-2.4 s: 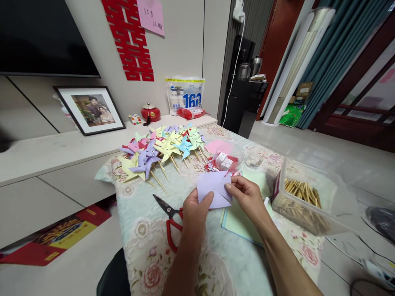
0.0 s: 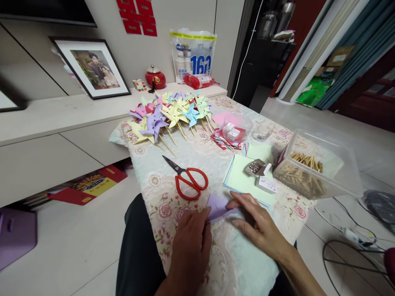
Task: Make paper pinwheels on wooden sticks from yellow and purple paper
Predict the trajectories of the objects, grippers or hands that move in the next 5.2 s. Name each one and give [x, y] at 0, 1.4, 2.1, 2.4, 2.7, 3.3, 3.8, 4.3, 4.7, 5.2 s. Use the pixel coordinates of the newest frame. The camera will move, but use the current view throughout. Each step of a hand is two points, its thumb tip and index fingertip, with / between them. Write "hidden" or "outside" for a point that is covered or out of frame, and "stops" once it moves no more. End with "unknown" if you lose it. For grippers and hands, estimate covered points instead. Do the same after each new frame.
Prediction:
left hand: [204, 224]/[211, 210] [221, 233]/[222, 220] [218, 236]/[219, 220] [215, 233]/[215, 221] [210, 225]/[217, 213] [210, 221]/[217, 211] [214, 215]/[218, 212] [218, 215]/[222, 210] [222, 223]/[226, 212] [217, 230]/[224, 222]
right hand: [235, 219]/[230, 193] [232, 229]/[220, 217] [230, 229]/[225, 213] [234, 222]/[229, 211] [235, 217]/[229, 211] [228, 213]/[221, 204] [228, 211]/[222, 208] [227, 212]/[219, 204] [231, 207]/[224, 195] [229, 217]/[226, 199]

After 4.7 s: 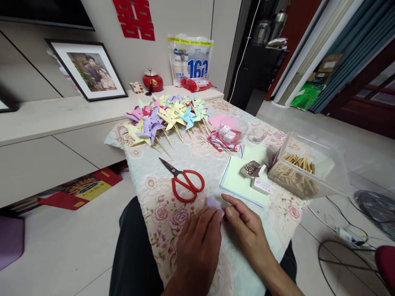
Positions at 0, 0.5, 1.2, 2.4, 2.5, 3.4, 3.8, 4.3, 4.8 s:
purple paper square: [215, 206] [218, 212] [218, 215] [215, 217] [214, 217] [215, 221] [214, 222] [213, 223] [194, 236]
left hand: [218, 224]/[222, 213] [213, 232]/[220, 223] [223, 247]/[222, 227] [207, 246]/[208, 224] [206, 246]/[204, 223] [197, 234]/[199, 213] [198, 235]/[200, 215] [197, 237]/[192, 208] [196, 232]/[196, 218]
right hand: [227, 208]/[220, 197] [225, 218]/[222, 201] [228, 237]/[219, 217] [226, 216]/[219, 213] [226, 216]/[220, 212] [224, 231]/[212, 208] [226, 215]/[211, 205] [220, 228]/[210, 209] [202, 211]/[195, 208]

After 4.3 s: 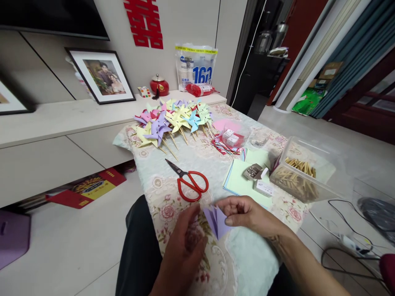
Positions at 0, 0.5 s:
purple paper square: [218, 221] [201, 231]
left hand: [203, 234]/[197, 206] [203, 228]/[202, 214]
right hand: [224, 225]/[215, 208] [208, 208]/[200, 206]

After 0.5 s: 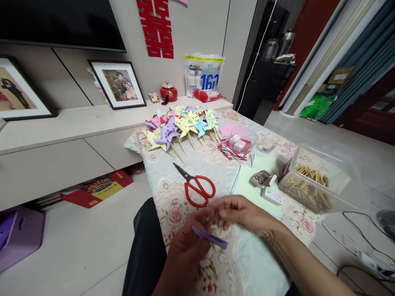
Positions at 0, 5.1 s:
purple paper square: [210, 237] [218, 222]
red-handled scissors: [191, 181] [282, 242]
left hand: [212, 234]/[211, 220] [207, 214]/[205, 213]
right hand: [217, 214]/[208, 212] [259, 264]/[254, 250]

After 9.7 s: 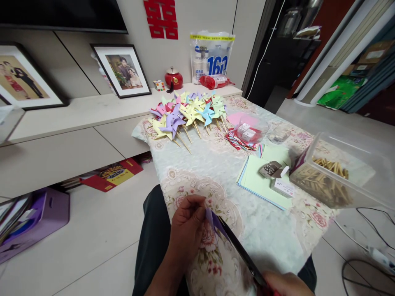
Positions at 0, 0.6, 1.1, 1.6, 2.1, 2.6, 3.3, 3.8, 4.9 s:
purple paper square: [212, 221] [213, 219] [218, 222] [234, 159] [235, 165] [239, 168] [241, 161] [233, 161] [229, 164]
red-handled scissors: hidden [239, 199] [210, 162] [215, 150] stops
left hand: [209, 207]/[202, 201] [207, 204]/[201, 200] [209, 204]/[204, 203] [224, 154]/[218, 153] [225, 161]/[220, 159] [224, 158]/[226, 160] [232, 163]/[234, 162] [234, 166]/[229, 164] [225, 167]/[226, 165]

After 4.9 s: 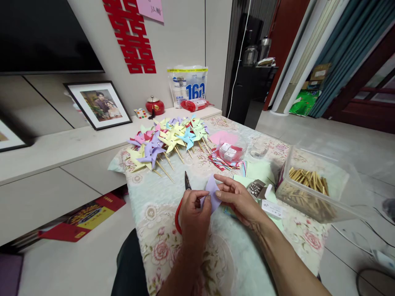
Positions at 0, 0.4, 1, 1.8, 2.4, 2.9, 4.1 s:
purple paper square: [211, 193] [208, 193] [207, 193] [226, 210] [225, 210] [204, 194] [200, 189]
left hand: [208, 197]/[208, 194] [205, 191]/[201, 189] [209, 193]/[200, 186] [203, 188]/[221, 194] [227, 208]/[225, 199] [210, 194]/[206, 191] [204, 191]/[203, 188]
right hand: [215, 193]/[213, 176] [218, 192]/[216, 177] [217, 190]/[216, 178] [230, 198]/[223, 177] [226, 194]/[223, 171] [215, 194]/[209, 190] [207, 203]/[208, 209]

